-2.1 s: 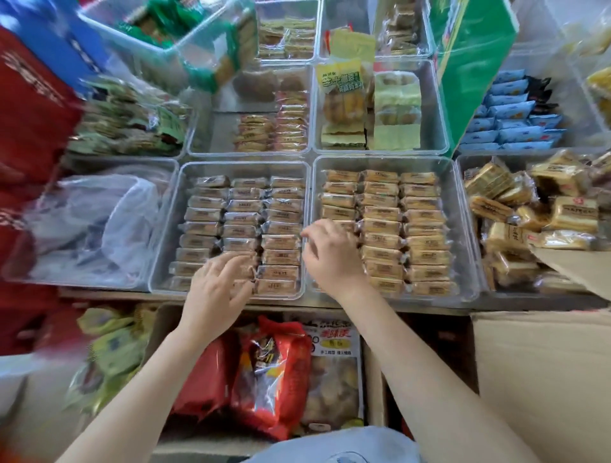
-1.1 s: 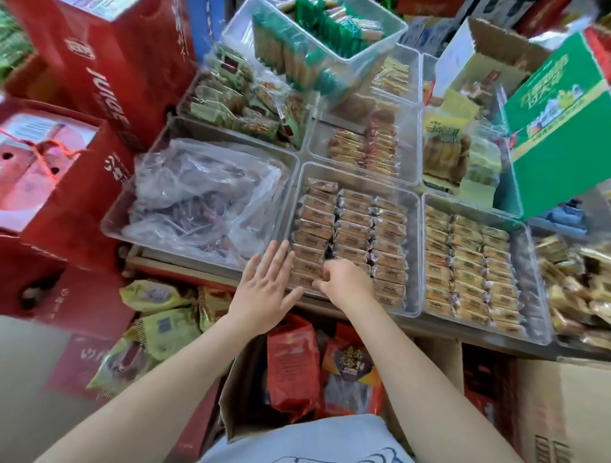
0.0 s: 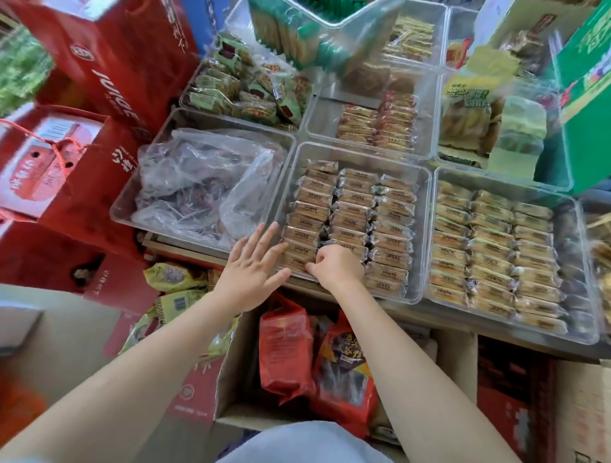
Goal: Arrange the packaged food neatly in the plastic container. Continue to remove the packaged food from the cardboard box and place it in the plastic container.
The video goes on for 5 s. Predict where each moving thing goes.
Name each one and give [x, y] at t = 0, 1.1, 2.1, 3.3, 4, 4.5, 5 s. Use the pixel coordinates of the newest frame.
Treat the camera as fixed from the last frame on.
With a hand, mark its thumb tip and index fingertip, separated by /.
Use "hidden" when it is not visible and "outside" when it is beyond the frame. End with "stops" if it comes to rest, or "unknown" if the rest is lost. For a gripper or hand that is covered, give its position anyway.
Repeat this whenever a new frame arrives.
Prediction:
left hand: [289, 266]/[287, 239] [274, 255]/[275, 248] [284, 271]/[292, 244] [284, 280]/[294, 252] [296, 274]/[295, 254] [294, 272]/[300, 237] [297, 263]/[302, 234]
right hand: [309, 260]/[318, 269] [329, 267]/[329, 268] [309, 247]/[312, 253] [301, 268]/[316, 270] [315, 226]/[321, 237] [311, 235]/[312, 250] [312, 215]/[326, 235]

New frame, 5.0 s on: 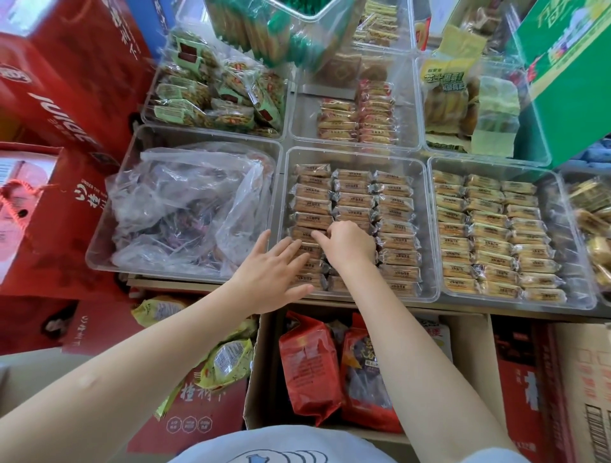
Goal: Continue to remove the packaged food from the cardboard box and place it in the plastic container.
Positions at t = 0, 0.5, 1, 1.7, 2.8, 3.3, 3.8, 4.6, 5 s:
left hand: [314, 284]/[308, 248] [311, 280]/[305, 241] [318, 265]/[312, 232] [318, 253]/[314, 218] [316, 242]/[311, 205] [316, 233]/[313, 203] [318, 233]/[325, 210] [318, 224]/[320, 194] [319, 225]/[324, 200]
right hand: [316, 227]/[334, 245] [322, 231]/[323, 238] [321, 229]/[324, 234] [327, 217]/[329, 221] [320, 201]/[326, 219] [322, 200]/[331, 213] [321, 192]/[334, 185] [324, 188]/[322, 191] [322, 175]/[334, 177]

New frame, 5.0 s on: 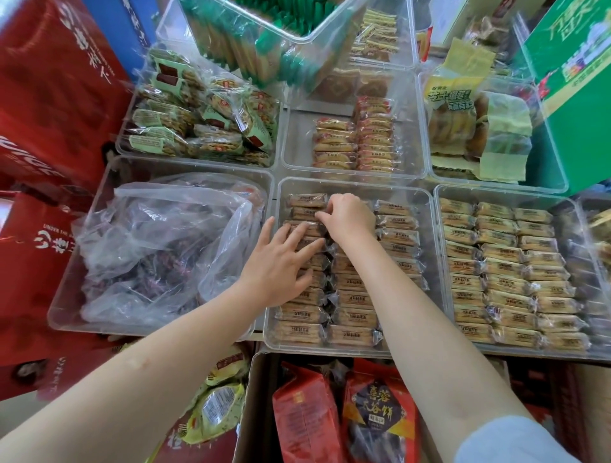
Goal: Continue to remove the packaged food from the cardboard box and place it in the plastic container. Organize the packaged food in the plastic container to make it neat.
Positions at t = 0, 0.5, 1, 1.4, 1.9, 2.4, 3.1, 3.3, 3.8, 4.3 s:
left hand: [315, 267]/[321, 236] [314, 265]/[323, 234] [317, 260]/[319, 219] [321, 253]/[319, 216] [319, 235]/[311, 198] [319, 235]/[313, 202] [318, 233]/[314, 204] [313, 248]/[311, 214] [295, 367]/[289, 329] [308, 366]/[292, 326]
right hand: [318, 208]/[332, 209] [322, 210]/[326, 215] [314, 208]/[320, 221] [359, 194]/[352, 200] [314, 192]/[325, 204] [318, 199]/[322, 205] [336, 204]/[337, 208] [317, 285]/[325, 292] [316, 308]/[324, 317] [330, 303]/[330, 307]

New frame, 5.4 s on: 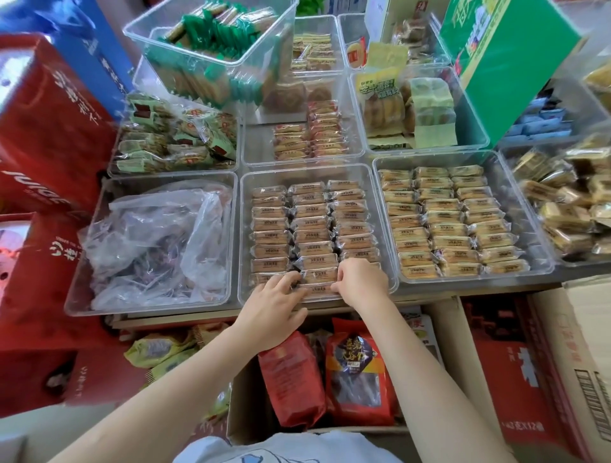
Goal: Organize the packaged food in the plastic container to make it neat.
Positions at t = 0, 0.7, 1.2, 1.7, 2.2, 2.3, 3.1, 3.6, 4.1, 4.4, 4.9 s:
left hand: [308, 306]/[308, 289] [315, 304]/[315, 285] [337, 301]/[336, 284] [326, 308]/[326, 291] [329, 314]/[330, 280] [328, 315]/[329, 281] [313, 301]/[314, 274] [321, 300]/[315, 264] [317, 284]/[310, 252] [321, 278]/[312, 246] [321, 265]/[311, 236]
right hand: [330, 281]/[342, 280] [333, 267]/[344, 267] [331, 267]/[341, 274] [331, 266]/[336, 273] [330, 268]/[336, 278] [330, 269]/[336, 277] [328, 249]/[331, 261] [328, 252]/[336, 265] [324, 239]/[330, 257] [323, 240]/[326, 252] [321, 224]/[335, 230]

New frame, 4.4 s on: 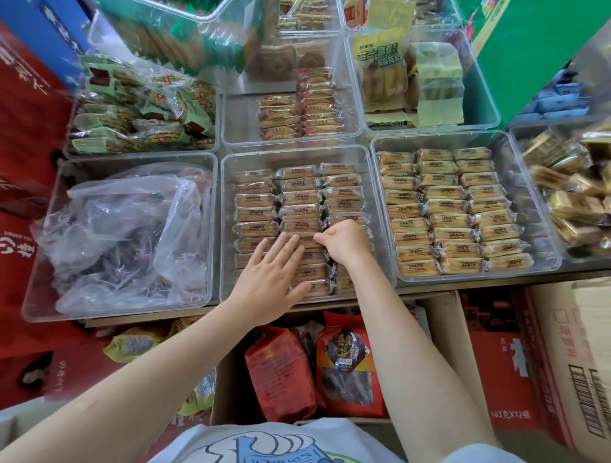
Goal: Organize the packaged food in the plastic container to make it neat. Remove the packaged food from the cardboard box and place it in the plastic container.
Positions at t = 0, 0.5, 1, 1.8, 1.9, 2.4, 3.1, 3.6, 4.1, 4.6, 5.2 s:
left hand: [312, 280]/[303, 240] [312, 264]/[301, 228] [310, 260]/[297, 224] [308, 248]/[297, 212] [309, 244]/[300, 209] [310, 247]/[301, 212] [318, 242]/[304, 207] [317, 243]/[308, 211] [312, 228]/[300, 194] [312, 230]/[304, 198] [310, 223]/[302, 189]
right hand: [314, 233]/[317, 245] [312, 216]/[328, 221] [316, 212]/[317, 224] [311, 206]/[318, 220] [310, 205]/[318, 218] [307, 207]/[315, 223] [309, 182]/[322, 184] [309, 189]/[319, 193] [313, 187]/[317, 191] [306, 176]/[321, 175] [310, 175]/[315, 182]

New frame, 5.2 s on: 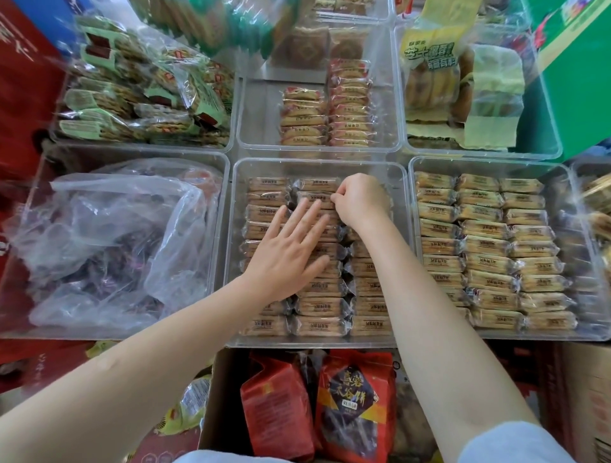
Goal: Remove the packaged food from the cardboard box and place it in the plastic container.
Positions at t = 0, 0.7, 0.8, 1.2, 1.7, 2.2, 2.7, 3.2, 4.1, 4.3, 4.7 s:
left hand: [330, 252]/[324, 209] [345, 218]/[336, 183] [346, 223]/[335, 188] [370, 229]/[366, 191] [366, 224]/[354, 186] [373, 219]/[365, 179] [372, 223]/[363, 184] [386, 231]/[377, 186] [376, 261]/[370, 215] [373, 261]/[367, 215] [368, 260]/[364, 220]
right hand: [334, 191]/[338, 198] [394, 202]/[394, 201] [388, 200]/[391, 197] [392, 184]/[393, 185] [395, 186]/[393, 185] [399, 189]/[397, 187] [390, 202]/[394, 199] [398, 204]/[398, 204] [397, 226]/[400, 225] [395, 239]/[401, 235] [403, 235]/[400, 239]

